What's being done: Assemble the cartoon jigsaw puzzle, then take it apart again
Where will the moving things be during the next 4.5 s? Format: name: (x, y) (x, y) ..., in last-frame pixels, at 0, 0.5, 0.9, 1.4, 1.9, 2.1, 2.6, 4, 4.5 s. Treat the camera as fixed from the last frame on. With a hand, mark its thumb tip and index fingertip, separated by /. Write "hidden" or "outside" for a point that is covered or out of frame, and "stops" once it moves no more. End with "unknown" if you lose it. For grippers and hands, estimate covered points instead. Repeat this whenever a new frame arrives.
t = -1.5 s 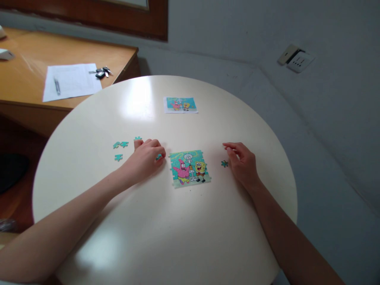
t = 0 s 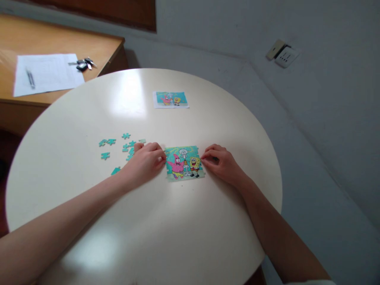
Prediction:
teal puzzle piece: hidden hidden hidden hidden hidden hidden hidden (215, 157) (206, 162)
left hand: (164, 158)/(164, 164) (163, 161)/(162, 167) (162, 162)/(161, 168) (163, 162)/(161, 169) (163, 161)/(161, 169) (163, 160)/(161, 167) (164, 161)/(161, 169) (128, 130)/(120, 139) (163, 170)/(166, 162)
right hand: (203, 159)/(201, 161) (203, 159)/(201, 161) (203, 160)/(202, 161) (202, 160)/(202, 162) (202, 159)/(202, 162) (202, 159)/(201, 161) (202, 159)/(201, 161) (215, 159)/(218, 156) (208, 161)/(209, 161)

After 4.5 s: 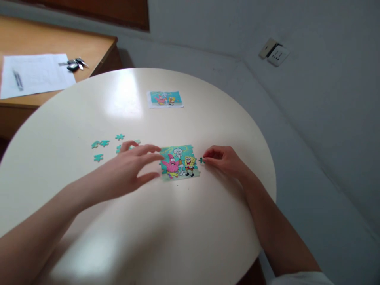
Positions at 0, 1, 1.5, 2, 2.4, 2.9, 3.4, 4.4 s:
left hand: (158, 171)/(162, 162) (175, 202)/(183, 180) (174, 201)/(183, 179) (175, 199)/(184, 179) (146, 144)/(149, 140) (117, 125)/(119, 130) (144, 153)/(144, 147) (144, 155)/(146, 152)
right hand: (203, 159)/(205, 160) (198, 163)/(201, 163) (198, 163)/(201, 164) (214, 138)/(221, 144) (220, 135)/(234, 147) (222, 134)/(234, 147) (220, 136)/(230, 145) (216, 141)/(228, 147)

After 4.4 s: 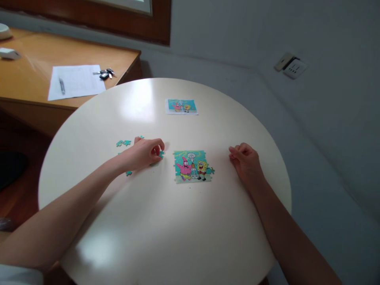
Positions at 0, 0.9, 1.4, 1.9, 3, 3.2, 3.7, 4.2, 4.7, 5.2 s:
teal puzzle piece: (161, 154) (190, 169) (216, 160) (210, 163) stops
left hand: (160, 157)/(161, 154) (188, 171)/(184, 174) (189, 186)/(199, 174) (188, 193)/(198, 177) (187, 191)/(198, 176) (188, 188)/(198, 175) (156, 136)/(159, 138) (131, 126)/(136, 127) (121, 133)/(123, 133) (129, 146)/(128, 142)
right hand: (229, 149)/(241, 156) (191, 172)/(188, 170) (214, 157)/(213, 155) (210, 163)/(208, 160) (209, 162)/(211, 157) (219, 151)/(224, 149) (229, 147)/(233, 146) stops

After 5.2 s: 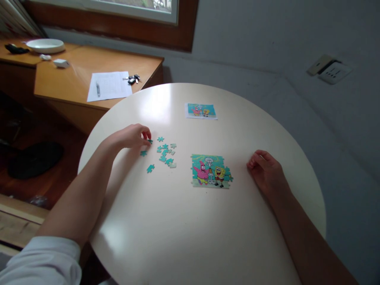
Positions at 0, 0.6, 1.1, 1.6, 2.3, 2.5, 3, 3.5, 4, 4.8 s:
teal puzzle piece: (150, 142) (153, 141) (153, 141) (153, 141) (154, 137) (155, 129) (156, 128) (160, 132) (197, 165) (227, 162)
left hand: (150, 145)/(149, 141) (150, 147)/(151, 142) (150, 146)/(151, 143) (151, 145)/(153, 142) (153, 137)/(154, 137) (154, 128)/(155, 130) (157, 127)/(155, 127) (161, 130)/(159, 130) (197, 165)/(195, 167) (200, 173)/(202, 176)
right hand: (252, 155)/(255, 154) (252, 154)/(254, 154) (229, 167)/(230, 164) (228, 168)/(228, 168) (228, 169)/(228, 167) (228, 169)/(228, 167) (228, 168)/(229, 168) (229, 168)/(229, 168) (226, 167)/(223, 167) (227, 164)/(223, 163)

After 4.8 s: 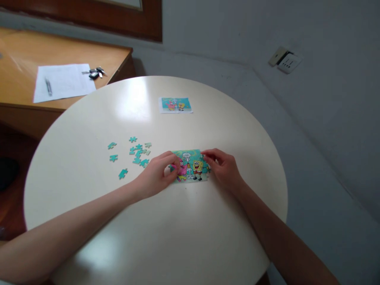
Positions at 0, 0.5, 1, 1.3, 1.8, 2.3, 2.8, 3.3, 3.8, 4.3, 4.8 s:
teal puzzle piece: (202, 155) (208, 153) (211, 151) (215, 153) (213, 154) stops
teal star-shaped puzzle piece: (133, 139) (133, 139) (133, 139) (133, 139) (133, 139) (133, 140) (139, 145) hidden hidden hidden hidden
teal puzzle piece: (139, 147) (139, 147) (139, 147) (139, 147) (139, 147) (139, 147) (139, 147) (139, 146) (142, 144) (133, 144) (133, 139)
left hand: (177, 170)/(179, 173) (177, 173)/(183, 175) (159, 149)/(161, 150) (125, 130)/(123, 133) (126, 137)/(124, 140) (134, 143)/(136, 141) (137, 148)/(140, 146) (138, 146)/(138, 145) (142, 142)/(141, 144) (135, 141)/(135, 143) (131, 139)/(132, 138)
right hand: (203, 157)/(199, 156) (208, 152)/(206, 149) (211, 150)/(211, 149) (215, 150)/(214, 149) (214, 152)/(213, 151) stops

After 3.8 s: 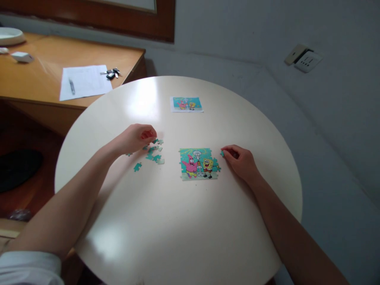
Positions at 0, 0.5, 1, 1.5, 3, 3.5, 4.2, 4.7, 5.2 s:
teal puzzle piece: (223, 154) (222, 154) (223, 153) (223, 154) (214, 153) (223, 152) stops
teal puzzle piece: (156, 141) (147, 140) (146, 136) stops
pale green puzzle piece: (159, 148) (159, 148) (159, 148) (159, 148) hidden hidden (195, 168) (207, 161) (220, 161)
left hand: (155, 139)/(154, 141) (149, 137)/(148, 139) (144, 135)/(145, 135) (152, 139)/(151, 140) (182, 172)/(180, 180) (183, 162)/(183, 167) (192, 170)/(191, 162) (190, 168)/(191, 161) (188, 178)/(195, 163)
right hand: (224, 151)/(221, 152) (223, 151)/(221, 152) (223, 151)/(222, 152) (223, 151)/(222, 152) (214, 152)/(211, 153) (226, 150)/(222, 150) (196, 172)/(191, 169) (206, 162)/(201, 159) (217, 158)/(219, 159)

